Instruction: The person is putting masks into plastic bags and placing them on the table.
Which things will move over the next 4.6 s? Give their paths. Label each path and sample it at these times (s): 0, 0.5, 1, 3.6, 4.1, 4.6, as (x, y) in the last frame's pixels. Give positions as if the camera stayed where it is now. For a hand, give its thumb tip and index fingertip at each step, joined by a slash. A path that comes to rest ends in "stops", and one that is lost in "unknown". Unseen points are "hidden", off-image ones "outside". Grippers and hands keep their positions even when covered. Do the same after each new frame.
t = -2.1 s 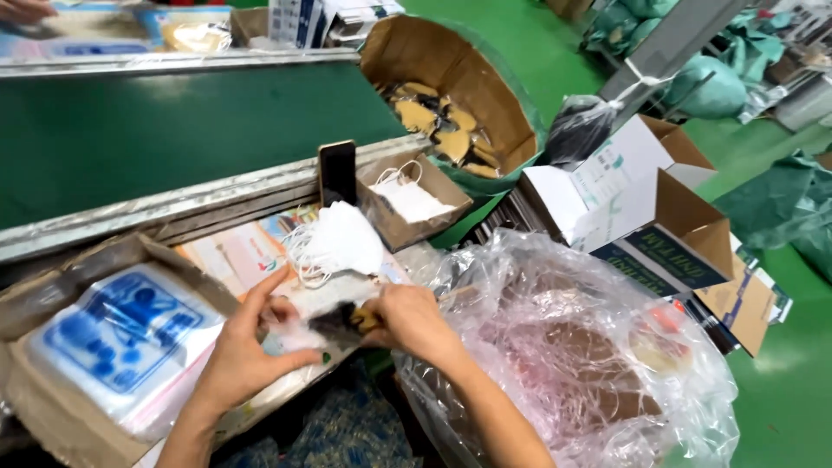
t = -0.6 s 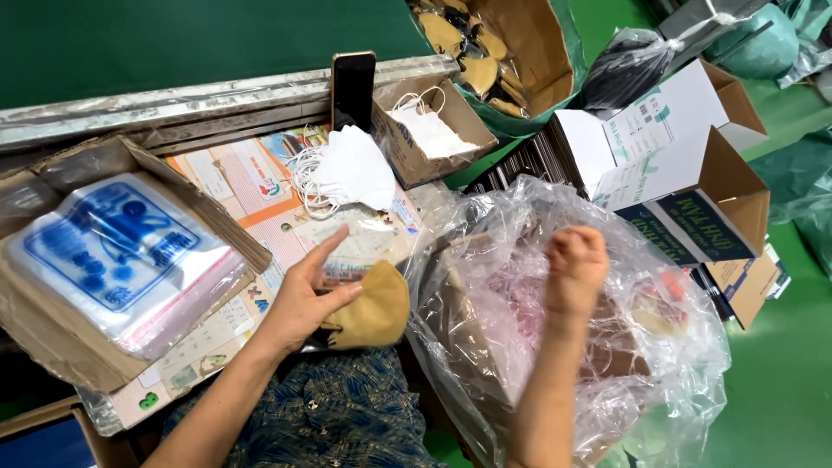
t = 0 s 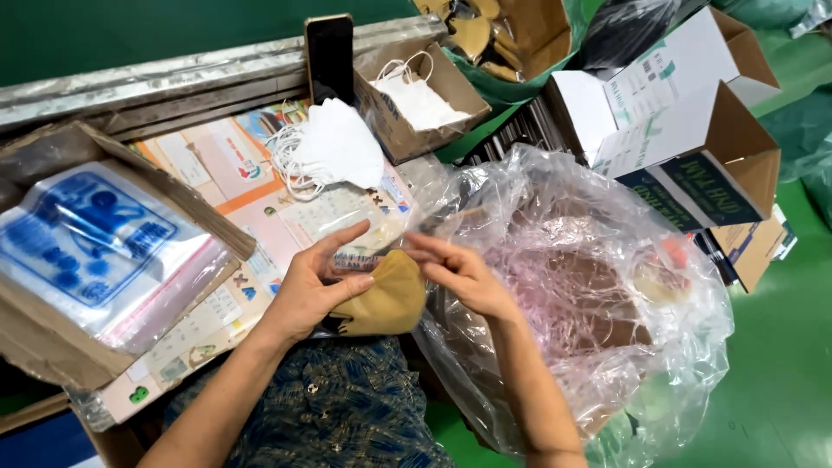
clear bag of tan masks: (380, 296) (375, 321) (356, 284) hidden hidden hidden
left hand: (368, 281)/(367, 226) (315, 269)/(329, 270) (293, 248)/(273, 205) outside outside outside
right hand: (428, 270)/(414, 238) (447, 282)/(435, 287) (406, 238)/(436, 239) unknown

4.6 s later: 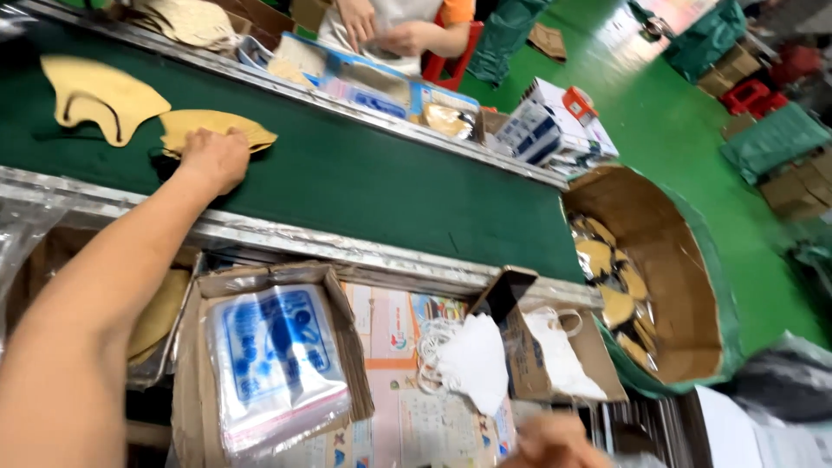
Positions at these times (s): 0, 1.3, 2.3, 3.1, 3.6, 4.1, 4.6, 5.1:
stack of tan masks with black ear loops: (218, 130) outside (434, 464) (400, 451) outside outside outside outside
clear plastic bag: hidden hidden (284, 352) (321, 408) (398, 428) (440, 427) outside outside
left hand: (238, 159)/(233, 132) outside/(420, 433) (315, 392)/(316, 384) (340, 384)/(341, 377) (406, 454)/(425, 410) outside/(431, 439) outside/(455, 437) outside/(484, 451)
right hand: (547, 435)/(558, 414) (427, 467)/(464, 416) (418, 458)/(423, 446) (386, 433)/(398, 409) (437, 432)/(441, 419) (436, 466)/(443, 448) outside (497, 467)/(505, 462)

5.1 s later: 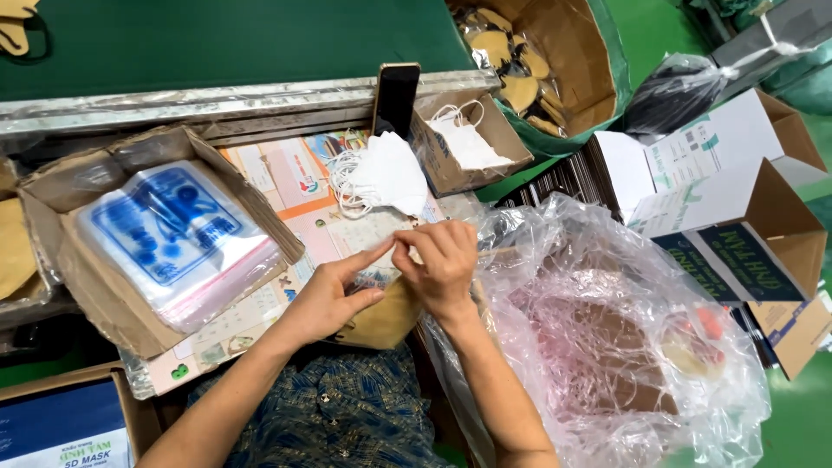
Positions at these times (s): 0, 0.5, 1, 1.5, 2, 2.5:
stack of tan masks with black ear loops: (377, 316) (400, 304) (405, 318) (406, 333) (504, 35) hidden
clear plastic bag: (377, 299) (395, 296) (401, 313) (401, 328) (506, 31) hidden
left hand: (384, 295)/(390, 236) (391, 287)/(392, 240) (382, 286)/(399, 259) (358, 263)/(359, 275) (257, 198)/(254, 168) (150, 173)/(138, 161)
right hand: (403, 241)/(405, 232) (582, 313)/(581, 295) (455, 293)/(438, 272) (491, 299)/(476, 307) (530, 110)/(546, 90) (287, 192)/(294, 197)

